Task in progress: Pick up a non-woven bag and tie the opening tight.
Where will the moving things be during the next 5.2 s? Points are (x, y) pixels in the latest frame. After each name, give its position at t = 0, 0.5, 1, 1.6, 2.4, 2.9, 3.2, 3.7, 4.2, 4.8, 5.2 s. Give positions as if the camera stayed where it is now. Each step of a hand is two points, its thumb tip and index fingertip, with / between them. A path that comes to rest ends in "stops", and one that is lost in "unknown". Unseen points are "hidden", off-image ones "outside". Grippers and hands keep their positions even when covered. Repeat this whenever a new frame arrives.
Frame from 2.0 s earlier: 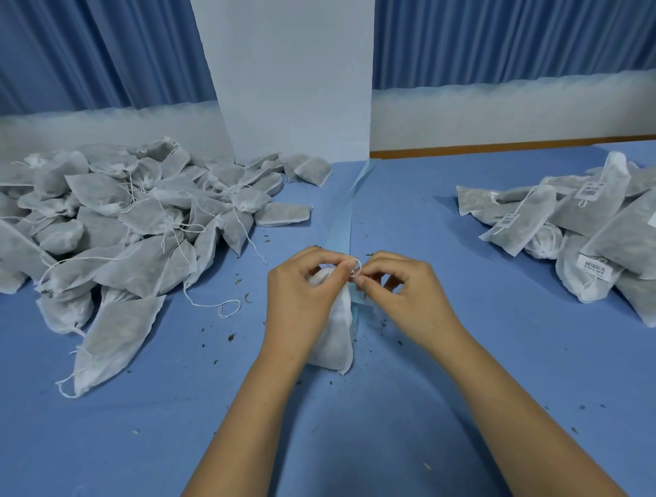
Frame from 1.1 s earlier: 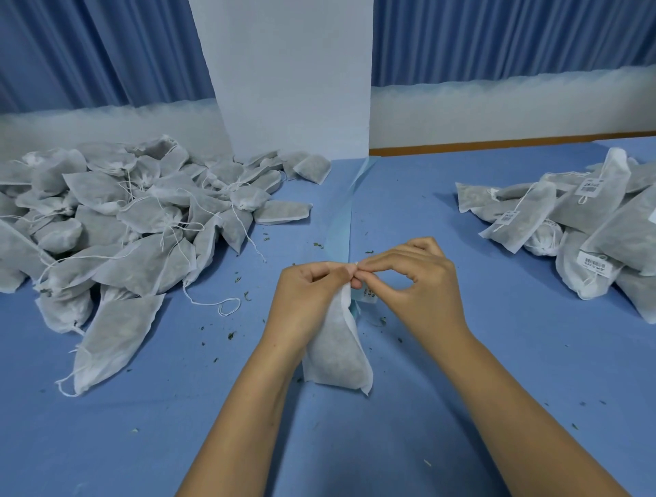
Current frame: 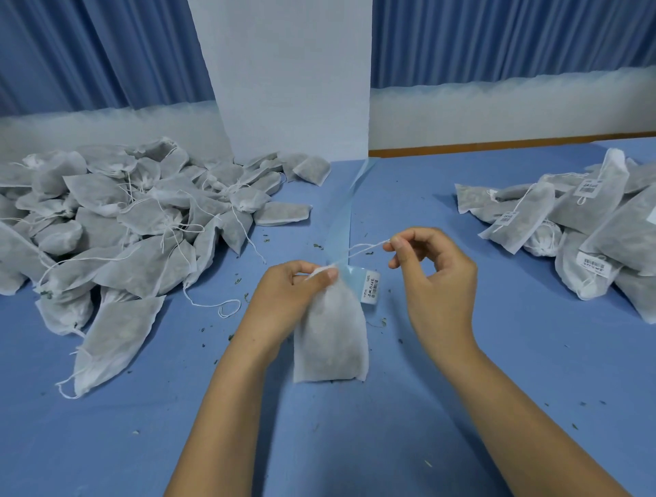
white non-woven drawstring bag: (331, 330) (322, 276) (304, 262) (308, 252) (330, 257) (333, 262) (338, 266) (296, 253) (320, 252) (336, 273) (349, 283)
blue roll of barcode labels: (352, 311) (352, 311) (352, 311) (330, 326) (336, 333) (335, 335) (336, 336) (334, 332) (340, 339) stops
white barcode label: (370, 287) (370, 287) (370, 287) (361, 293) (355, 272) (356, 276) (359, 278) (326, 269) (356, 262) (391, 242) (360, 267)
left hand: (334, 269)/(331, 278) (289, 239)/(298, 238) (314, 255)/(243, 194) (302, 273)/(331, 276) (355, 278)/(350, 257) (352, 278)/(357, 269) (359, 286)/(362, 273) (310, 257)/(320, 259) (336, 255)/(340, 249) (334, 255)/(340, 231) (350, 277)/(351, 220)
right hand: (397, 238)/(392, 246) (346, 280)/(345, 288) (354, 275)/(350, 264) (356, 297)/(363, 287) (361, 281)/(360, 267) (363, 279)/(364, 272) (358, 282)/(367, 275) (368, 280)/(377, 275) (364, 253)/(355, 279) (401, 237)/(403, 264) (364, 262)/(364, 275)

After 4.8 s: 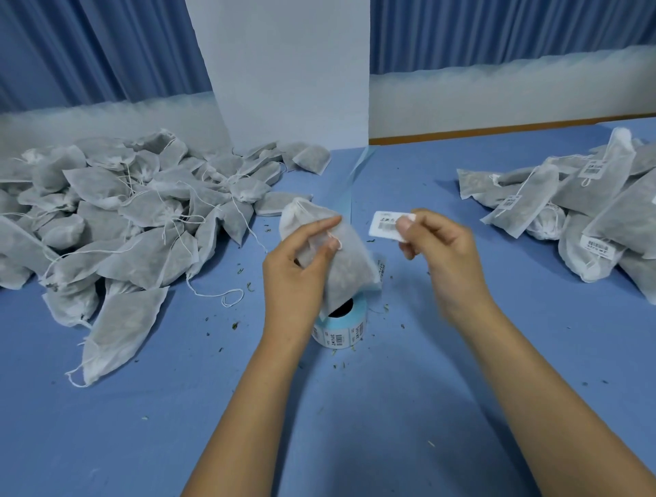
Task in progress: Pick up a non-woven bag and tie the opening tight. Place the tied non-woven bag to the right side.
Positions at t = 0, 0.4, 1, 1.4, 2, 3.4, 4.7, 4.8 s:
white non-woven drawstring bag: (336, 258) (349, 268) (360, 270) (359, 271) (418, 283) outside stops
white non-woven drawstring bag: (122, 330) (122, 330) (122, 330) (122, 330) (122, 330) (122, 330) (290, 262) (312, 290)
white barcode label: (391, 225) (360, 251) (366, 253) (359, 253) (454, 267) outside hidden hidden
left hand: (334, 241)/(340, 217) (351, 263)/(351, 206) (369, 267)/(371, 215) (351, 261)/(361, 206) (430, 247)/(404, 215) (460, 238)/(464, 242) (262, 247)/(279, 238) (330, 252)/(330, 241)
right hand: (401, 221)/(404, 248) (364, 247)/(365, 260) (361, 254)/(373, 266) (364, 248)/(368, 248) (448, 257)/(442, 269) (438, 254)/(421, 246) (282, 247)/(273, 248) (322, 233)/(304, 241)

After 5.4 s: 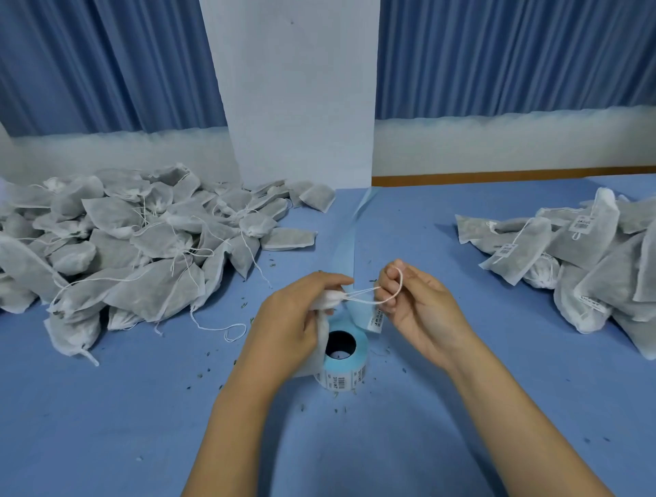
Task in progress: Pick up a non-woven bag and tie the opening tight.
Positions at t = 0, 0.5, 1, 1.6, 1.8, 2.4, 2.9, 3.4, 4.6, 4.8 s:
white non-woven drawstring bag: (313, 338) (295, 323) (300, 333) (295, 363) (299, 357) (299, 367) (304, 376) (290, 372) (323, 283) (295, 278)
left hand: (309, 314)/(349, 286) (315, 304)/(312, 310) (317, 300)/(327, 307) (337, 299)/(350, 302) (338, 316)/(349, 312) (339, 299)/(342, 307) (338, 311)/(350, 318) (333, 298)/(334, 308) (342, 299)/(297, 231) (310, 289)/(278, 246)
right hand: (394, 264)/(393, 282) (424, 257)/(435, 285) (360, 306)/(357, 314) (354, 312)/(348, 321) (356, 316)/(348, 319) (346, 322)/(344, 332) (350, 309)/(357, 314) (387, 291)/(385, 298) (338, 311)/(337, 315) (393, 308)/(376, 291)

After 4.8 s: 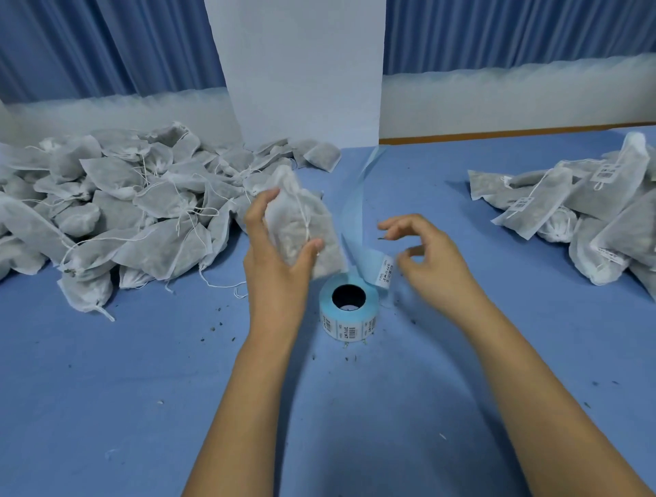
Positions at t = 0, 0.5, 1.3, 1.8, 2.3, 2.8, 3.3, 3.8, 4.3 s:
white non-woven drawstring bag: (303, 227) (356, 308) (302, 220) (364, 240) (354, 238) (321, 229) (345, 224) (319, 226) (367, 245)
blue roll of barcode labels: (348, 309) (352, 307) (358, 304) (363, 308) (360, 308) (359, 306) (365, 306) stops
white barcode label: (384, 272) (396, 268) (356, 285) (368, 279) (371, 273) (346, 265) (373, 255) (413, 222) (370, 257)
left hand: (318, 241)/(285, 194) (360, 311)/(363, 302) (305, 242)/(316, 234) (379, 273)/(381, 265) (366, 269)/(377, 264) (333, 256)/(342, 250) (354, 251)/(358, 242) (331, 240)/(331, 211) (378, 272)/(376, 215)
right hand: (404, 260)/(387, 242) (385, 294)/(380, 283) (360, 294)/(363, 288) (377, 272)/(375, 273) (375, 273)/(374, 275) (379, 276)/(377, 274) (380, 238)/(370, 261) (424, 221)/(428, 235) (373, 250)/(380, 255)

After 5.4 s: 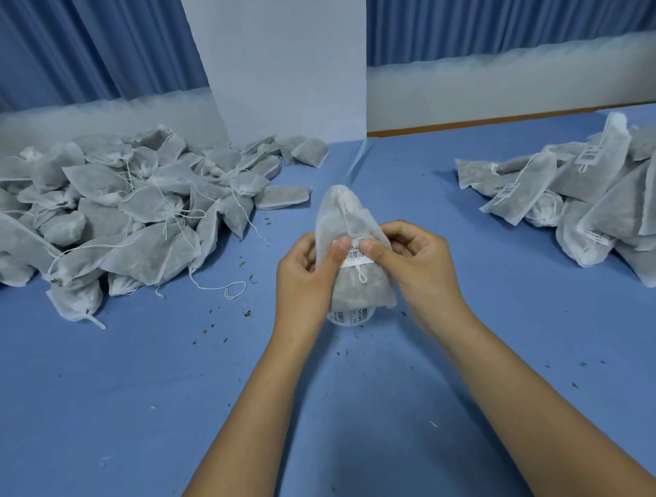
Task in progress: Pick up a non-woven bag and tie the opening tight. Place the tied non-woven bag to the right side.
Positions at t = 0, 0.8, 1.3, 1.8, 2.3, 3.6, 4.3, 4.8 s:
white non-woven drawstring bag: (352, 253) (588, 258) outside outside hidden hidden hidden hidden
white non-woven drawstring bag: (206, 234) (206, 234) (206, 234) (206, 234) (206, 234) (276, 258) (307, 315) (298, 298)
white barcode label: (357, 253) (588, 249) outside outside hidden hidden hidden hidden
left hand: (346, 238)/(342, 231) (563, 247)/(550, 272) outside (563, 212)/(580, 219) (301, 222)/(313, 233) (262, 212)/(256, 213) (331, 245)/(335, 258) (323, 254)/(333, 241)
right hand: (359, 243)/(364, 240) (584, 260)/(576, 269) outside (542, 224)/(537, 218) (291, 235)/(275, 235) (295, 231)/(284, 250) (366, 220)/(357, 228) (334, 251)/(329, 259)

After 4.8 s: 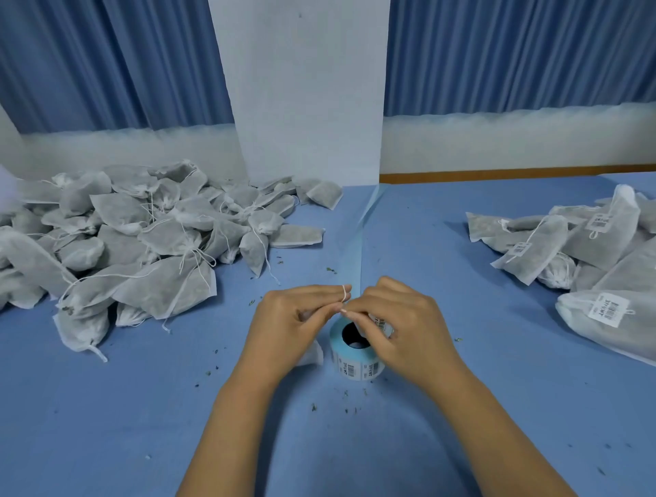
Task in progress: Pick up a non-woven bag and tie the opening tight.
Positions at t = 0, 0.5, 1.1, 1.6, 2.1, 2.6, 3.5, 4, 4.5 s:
white non-woven drawstring bag: (308, 346) (315, 344) (316, 347) (319, 355) (309, 354) (299, 355) (325, 310) (310, 287) (334, 286)
blue roll of barcode labels: (358, 349) (358, 349) (358, 349) (358, 349) (358, 349) (358, 349) (358, 349) (358, 350) (359, 367)
left hand: (338, 305)/(350, 292) (351, 301)/(352, 306) (336, 288)/(338, 293) (341, 292)/(347, 301) (337, 287)/(337, 309) (323, 316)/(326, 317) (328, 296)/(301, 235) (295, 293)/(315, 287) (357, 311)/(349, 288)
right hand: (350, 304)/(345, 311) (361, 293)/(358, 301) (341, 309)/(342, 316) (344, 296)/(353, 301) (374, 286)/(372, 294) (412, 270)/(406, 272) (331, 313)/(328, 312) (382, 329)/(381, 323) (358, 316)/(351, 314)

